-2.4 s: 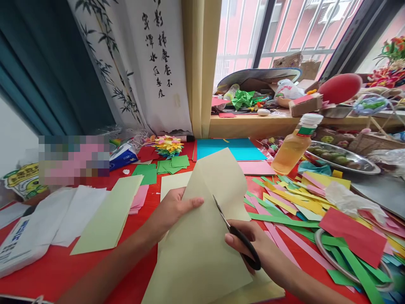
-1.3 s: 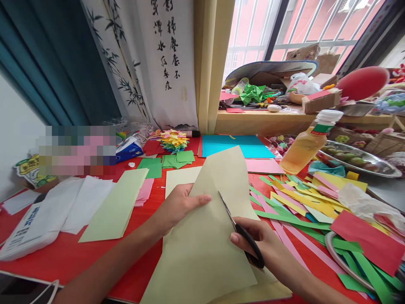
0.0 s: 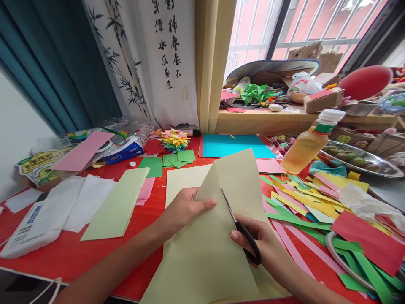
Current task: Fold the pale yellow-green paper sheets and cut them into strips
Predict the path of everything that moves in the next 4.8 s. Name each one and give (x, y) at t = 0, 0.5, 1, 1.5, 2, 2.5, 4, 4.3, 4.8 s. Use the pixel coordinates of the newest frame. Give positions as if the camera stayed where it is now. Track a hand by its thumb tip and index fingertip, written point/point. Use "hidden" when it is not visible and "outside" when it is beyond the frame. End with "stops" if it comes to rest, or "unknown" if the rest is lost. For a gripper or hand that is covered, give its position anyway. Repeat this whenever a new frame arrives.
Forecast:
black-handled scissors: (239, 225) (238, 222) (236, 220) (237, 219) (239, 217) (238, 217) (237, 215) (237, 214) (266, 173)
pale yellow-green paper sheet with diagonal crease: (208, 241) (207, 245) (206, 248) (207, 250) (208, 253) (208, 256) (207, 258) (207, 258) (189, 232)
left hand: (219, 201)/(220, 202) (222, 205)/(223, 205) (223, 208)/(226, 206) (225, 211)/(227, 212) (227, 216)/(229, 215) (229, 220)/(231, 219) (230, 225)/(233, 222) (230, 227)/(231, 224) (189, 176)/(185, 167)
right hand: (227, 234)/(235, 242) (227, 231)/(232, 237) (227, 226)/(234, 236) (228, 223)/(236, 233) (229, 224)/(237, 231) (231, 225)/(239, 232) (231, 222)/(235, 228) (232, 219)/(235, 227) (266, 182)/(271, 164)

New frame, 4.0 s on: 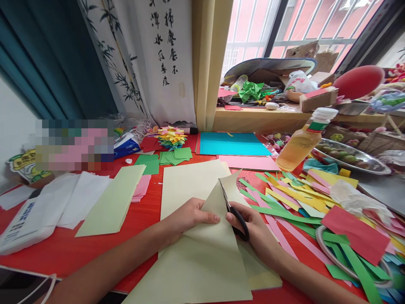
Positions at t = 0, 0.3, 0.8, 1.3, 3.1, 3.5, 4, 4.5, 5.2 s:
black-handled scissors: (231, 209) (231, 209) (260, 169) (270, 175) (272, 183) stops
pale yellow-green paper sheet with diagonal crease: (201, 252) (201, 252) (184, 229) (187, 232) (142, 233) (188, 235) (202, 246) (208, 250) (194, 226)
left hand: (224, 219)/(227, 217) (224, 221)/(226, 219) (185, 173)/(181, 164) (198, 189)/(198, 189) (121, 152)/(144, 167) (175, 163)/(184, 185) (213, 231)/(222, 210) (222, 241)/(233, 217) (196, 211)/(198, 222)
right hand: (225, 216)/(229, 222) (225, 214)/(228, 221) (260, 178)/(265, 161) (274, 180)/(271, 167) (203, 214)/(202, 210) (234, 210)/(235, 219) unknown

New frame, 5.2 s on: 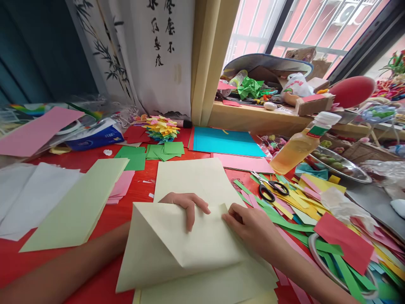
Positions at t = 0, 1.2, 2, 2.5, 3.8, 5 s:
pale yellow-green paper sheet with diagonal crease: (184, 241) (194, 255) (189, 259) (182, 268) (171, 247) (206, 270)
right hand: (227, 214)/(237, 225) (227, 213)/(232, 214) (229, 207)/(228, 218) (223, 219)/(215, 205) (238, 215)/(237, 196) (250, 195)/(253, 220)

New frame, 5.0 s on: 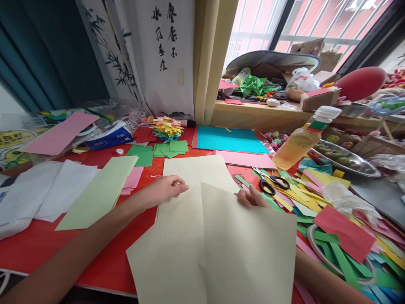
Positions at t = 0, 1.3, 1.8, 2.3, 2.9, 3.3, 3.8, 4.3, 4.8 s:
pale yellow-green paper sheet with diagonal crease: (206, 249) (180, 244) (186, 232) (201, 245) (230, 241) (243, 241) (234, 241) (241, 245) (243, 247)
left hand: (190, 187)/(186, 186) (184, 195)/(176, 190) unknown
right hand: (247, 185)/(250, 208) (229, 268)/(216, 269) (232, 204)/(229, 191) unknown

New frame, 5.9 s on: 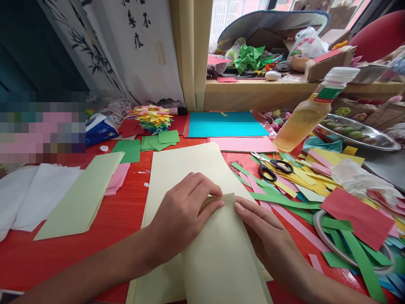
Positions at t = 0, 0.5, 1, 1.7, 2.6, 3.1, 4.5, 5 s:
pale yellow-green paper sheet with diagonal crease: (223, 258) (220, 258) (221, 259) (226, 262) (229, 260) (230, 261) (237, 242) (234, 239)
left hand: (218, 200)/(219, 201) (217, 198)/(219, 203) (215, 198)/(216, 203) (218, 201)/(219, 203) (217, 197)/(230, 195) (214, 197)/(227, 195) (206, 186)/(206, 185) (202, 193)/(205, 188)
right hand: (235, 205)/(220, 200) (232, 210)/(215, 201) (231, 212)/(218, 201) (228, 210)/(219, 215) (228, 208)/(217, 208) (229, 206)/(216, 203) (240, 181)/(228, 178) (241, 183)/(234, 193)

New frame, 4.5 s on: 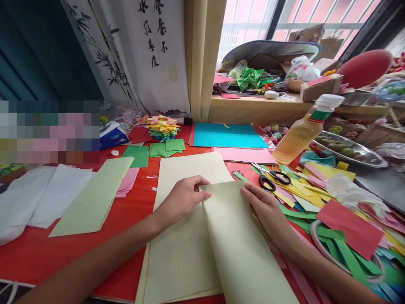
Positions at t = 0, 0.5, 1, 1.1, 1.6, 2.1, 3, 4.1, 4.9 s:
pale yellow-green paper sheet with diagonal crease: (240, 245) (238, 241) (230, 227) (231, 229) (224, 245) (223, 205) (215, 187) (217, 185) (219, 187)
left hand: (212, 192)/(211, 191) (209, 198)/(211, 194) (207, 203)/(209, 202) (207, 203)/(209, 202) (213, 215)/(217, 212) (188, 173)/(190, 170) (182, 168)/(178, 157) (185, 172)/(186, 166) (185, 173)/(187, 167)
right hand: (244, 189)/(232, 186) (244, 191)/(238, 200) (233, 198)/(233, 208) (232, 198)/(236, 212) (223, 215)/(227, 227) (247, 200)/(239, 182) (249, 178)/(245, 180) (256, 175)/(262, 173) (261, 173)/(260, 174)

